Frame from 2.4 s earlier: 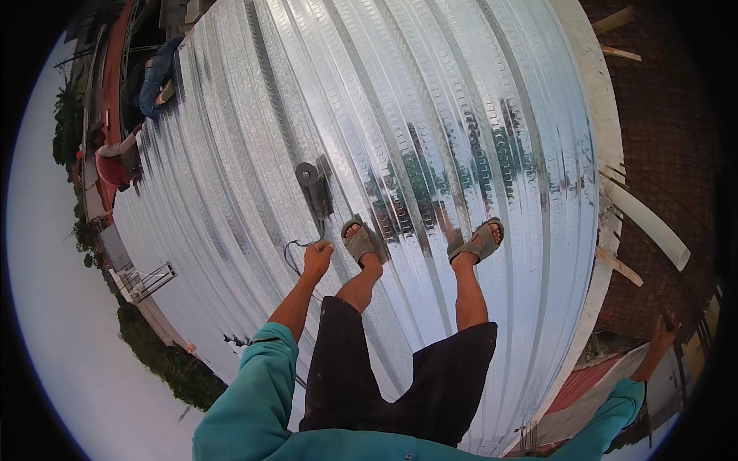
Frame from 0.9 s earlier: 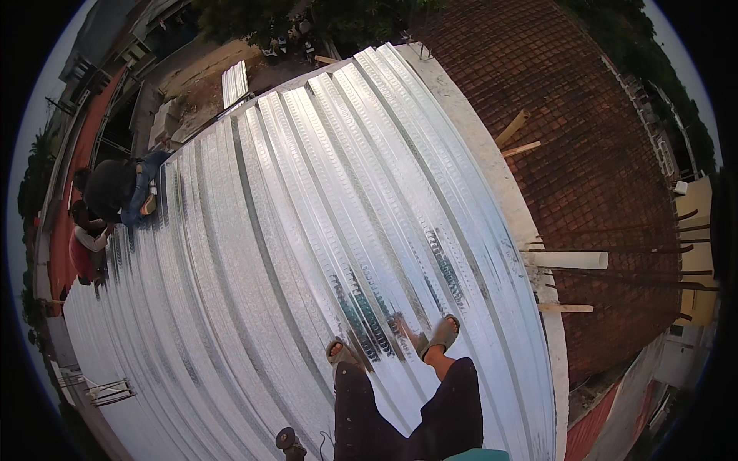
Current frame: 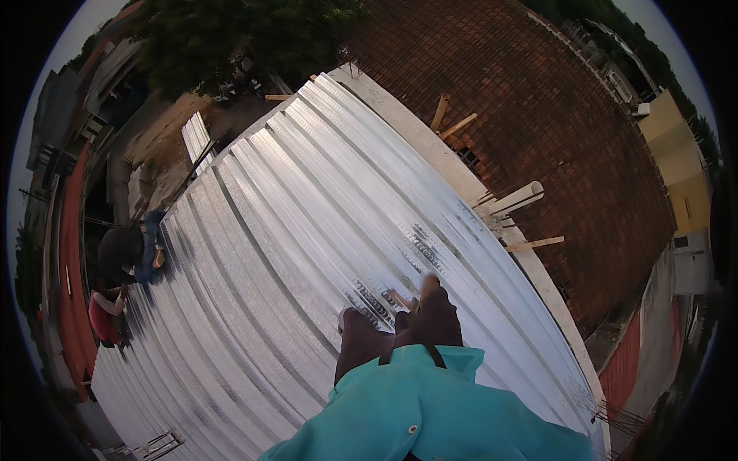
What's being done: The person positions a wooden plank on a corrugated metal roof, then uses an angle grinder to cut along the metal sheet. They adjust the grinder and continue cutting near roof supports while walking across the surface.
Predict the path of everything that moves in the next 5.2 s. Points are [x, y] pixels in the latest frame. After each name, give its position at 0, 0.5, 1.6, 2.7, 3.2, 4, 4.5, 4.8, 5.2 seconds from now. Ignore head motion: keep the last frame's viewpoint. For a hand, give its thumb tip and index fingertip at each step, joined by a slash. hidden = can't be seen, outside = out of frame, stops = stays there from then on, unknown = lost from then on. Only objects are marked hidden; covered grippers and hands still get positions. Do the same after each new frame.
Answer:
corded angle grinder: hidden hidden [519, 342] [509, 284] [503, 274] [502, 276] [492, 256] stops
left hand: [335, 365]/[325, 368] [334, 365]/[325, 369] [474, 257]/[470, 248] [489, 297]/[497, 287] [487, 276]/[489, 272] [522, 187]/[515, 162] [548, 163]/[538, 166] stops
right hand: [474, 380]/[476, 383] [467, 397]/[468, 399] [513, 345]/[508, 346] [507, 282]/[502, 284] [507, 271]/[502, 271] [502, 273]/[500, 273] [493, 251]/[489, 253] stops

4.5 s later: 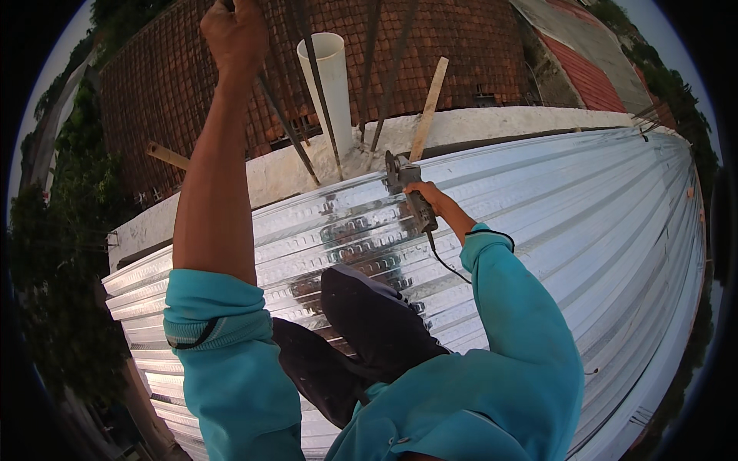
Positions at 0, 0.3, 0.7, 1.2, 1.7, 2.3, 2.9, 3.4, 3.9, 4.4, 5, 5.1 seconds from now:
left hand: outside/[245, 17] outside/[243, 16] outside/[241, 18] outside/[251, 11] outside/[254, 7] outside/[257, 3] outside outside outside stops

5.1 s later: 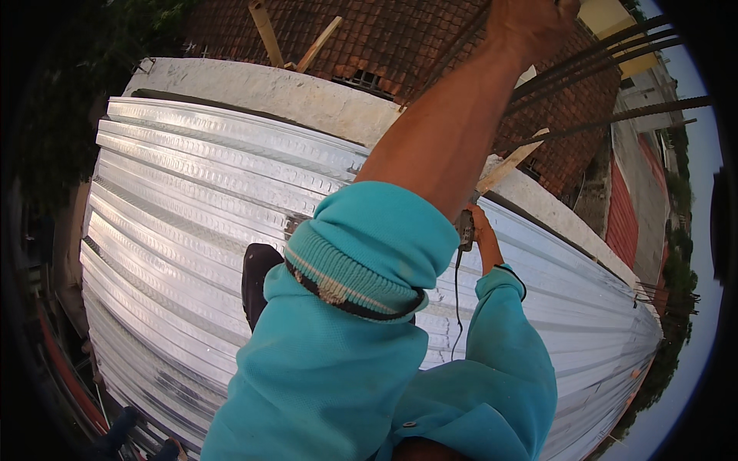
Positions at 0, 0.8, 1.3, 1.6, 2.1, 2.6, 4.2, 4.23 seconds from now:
right hand: [461, 205]/[457, 208] [458, 205]/[455, 209] [458, 210]/[454, 213] [456, 212]/[452, 216] [455, 212]/[451, 216] [458, 218]/[453, 222] [455, 224]/[451, 228] [454, 225]/[450, 229]

